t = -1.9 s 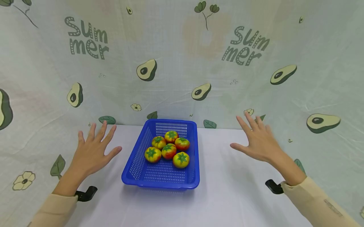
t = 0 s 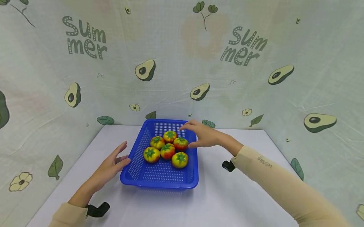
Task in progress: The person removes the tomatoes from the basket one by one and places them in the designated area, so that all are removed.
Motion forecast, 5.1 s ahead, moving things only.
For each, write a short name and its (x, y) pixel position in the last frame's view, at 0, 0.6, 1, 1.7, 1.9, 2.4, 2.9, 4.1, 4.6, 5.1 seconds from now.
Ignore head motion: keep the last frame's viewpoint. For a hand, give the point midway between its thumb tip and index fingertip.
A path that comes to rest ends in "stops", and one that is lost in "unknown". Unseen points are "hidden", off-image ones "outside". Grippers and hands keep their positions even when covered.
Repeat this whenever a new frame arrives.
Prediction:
yellow-red tomato: (180, 160) (180, 160) (180, 160) (180, 160) (180, 160) (180, 159) (180, 160) (188, 141) (207, 134) (213, 135)
right hand: (184, 139) (177, 148) (176, 155) (176, 163) (176, 163) (177, 165) (177, 165) (186, 144) (206, 136) (210, 137)

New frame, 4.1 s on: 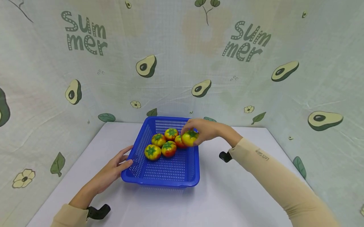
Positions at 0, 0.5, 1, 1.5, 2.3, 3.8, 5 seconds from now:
yellow-red tomato: (190, 138) (209, 132) (214, 132) (213, 135) (212, 140) stops
right hand: (188, 142) (207, 134) (212, 134) (212, 136) (211, 141) (209, 133) (178, 138)

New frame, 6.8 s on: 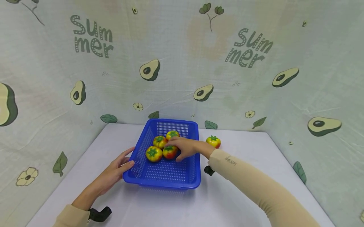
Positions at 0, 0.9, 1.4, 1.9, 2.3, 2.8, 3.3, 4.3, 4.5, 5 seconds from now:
yellow-red tomato: (170, 152) (172, 155) (174, 150) (197, 135) (217, 132) (229, 135) (231, 138) (231, 145) stops
right hand: (170, 155) (170, 159) (171, 153) (195, 138) (217, 135) (229, 137) (231, 141) (231, 147) stops

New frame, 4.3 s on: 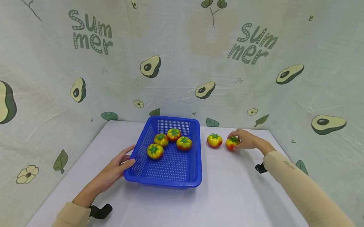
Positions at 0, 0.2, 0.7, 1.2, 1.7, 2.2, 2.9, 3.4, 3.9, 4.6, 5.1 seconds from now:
right hand: (233, 146) (233, 146) (232, 146) (233, 145) (232, 139) (215, 131) (194, 128) (187, 133) (182, 139) (181, 145) (181, 149)

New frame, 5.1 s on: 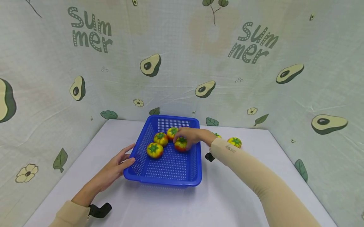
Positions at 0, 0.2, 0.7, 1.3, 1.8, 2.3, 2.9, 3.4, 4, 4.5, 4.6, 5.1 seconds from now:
yellow-red tomato: (181, 144) (181, 144) (183, 139) (199, 129) (217, 128) (230, 129) (244, 131) (249, 134) (251, 138) (251, 140) (252, 140) (253, 144)
right hand: (180, 148) (180, 148) (182, 142) (198, 133) (217, 131) (230, 132) (244, 134) (248, 137) (251, 140) (251, 143) (251, 143) (253, 146)

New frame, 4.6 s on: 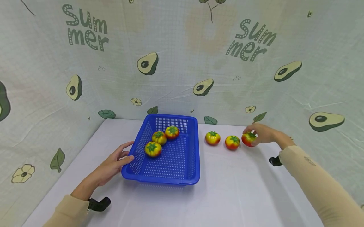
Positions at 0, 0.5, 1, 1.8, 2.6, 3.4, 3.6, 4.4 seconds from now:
yellow-red tomato: (250, 139) (251, 143) (252, 144) stops
right hand: (249, 142) (251, 145) (252, 146) (252, 145) (245, 133) (201, 121) (194, 121) (169, 129)

